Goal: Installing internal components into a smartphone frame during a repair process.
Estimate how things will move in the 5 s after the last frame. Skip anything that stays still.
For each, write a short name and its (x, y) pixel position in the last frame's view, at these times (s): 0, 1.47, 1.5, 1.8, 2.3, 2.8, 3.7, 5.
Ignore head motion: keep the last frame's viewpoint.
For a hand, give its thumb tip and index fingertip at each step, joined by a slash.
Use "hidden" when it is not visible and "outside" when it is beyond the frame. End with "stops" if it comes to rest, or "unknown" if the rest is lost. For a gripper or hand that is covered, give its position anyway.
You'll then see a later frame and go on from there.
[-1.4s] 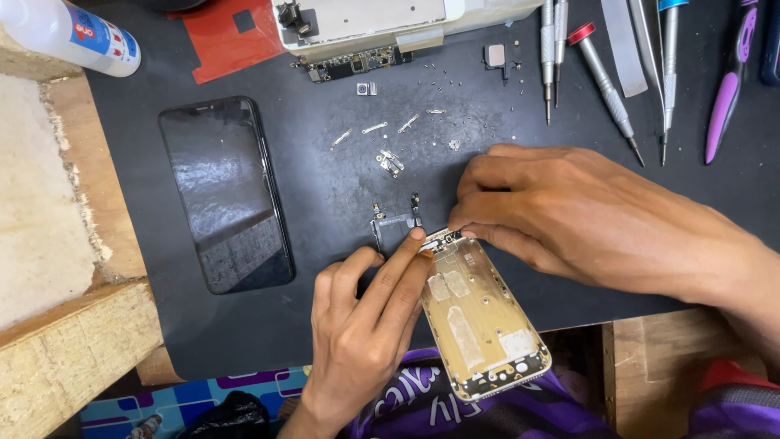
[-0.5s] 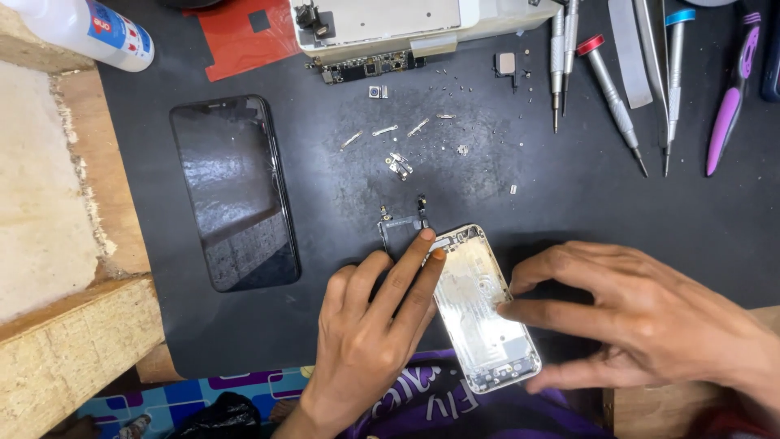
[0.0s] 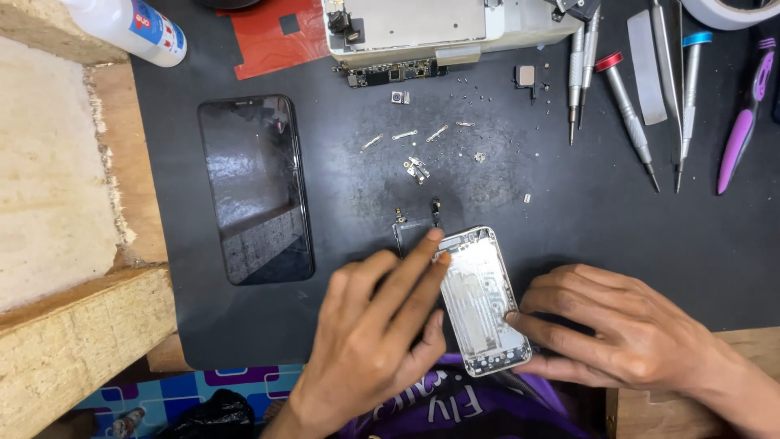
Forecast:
black flex cable: (418, 223) (469, 262) (469, 261) (466, 264) (466, 257) (468, 253) (472, 256) (472, 250)
left hand: (442, 306)/(442, 258) (452, 263)/(442, 276) (452, 263)/(441, 276) (444, 265)/(437, 281) (450, 268)/(442, 280) (469, 277)/(445, 267) (462, 268)/(457, 254) (461, 257)/(459, 253)
right hand: (511, 365)/(521, 323) (487, 291)/(509, 276) (485, 288)/(507, 274) (471, 281)/(497, 274) (494, 267)/(489, 265) (496, 269)/(500, 267) (499, 277)/(495, 271) (500, 247)/(505, 238)

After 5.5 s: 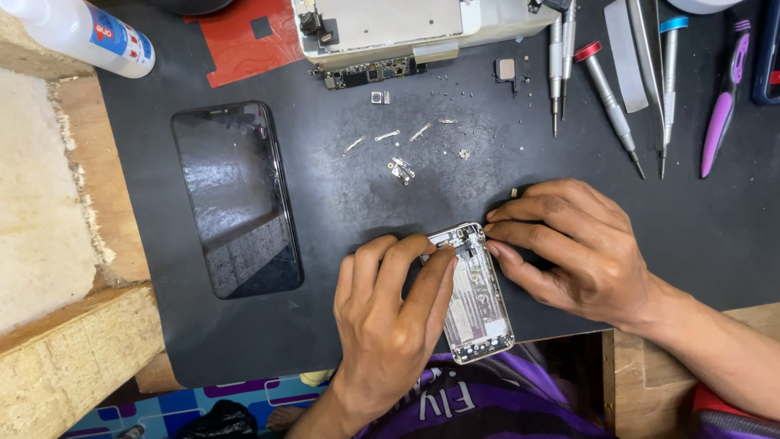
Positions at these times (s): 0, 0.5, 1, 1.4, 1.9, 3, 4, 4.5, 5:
left hand: (452, 254)/(448, 251) (449, 251)/(448, 248) (452, 247)/(450, 246) (452, 249)/(445, 251) (449, 248)/(443, 255) (450, 248)/(446, 253) (480, 283)/(462, 257) (475, 279)/(460, 253) (476, 277)/(460, 253)
right hand: (487, 244)/(493, 232) (488, 243)/(493, 233) (487, 242)/(492, 235) (486, 243)/(491, 233) (481, 241)/(490, 229) (518, 206)/(524, 189) (503, 255)/(503, 232) (490, 257)/(486, 236) (485, 250)/(479, 235)

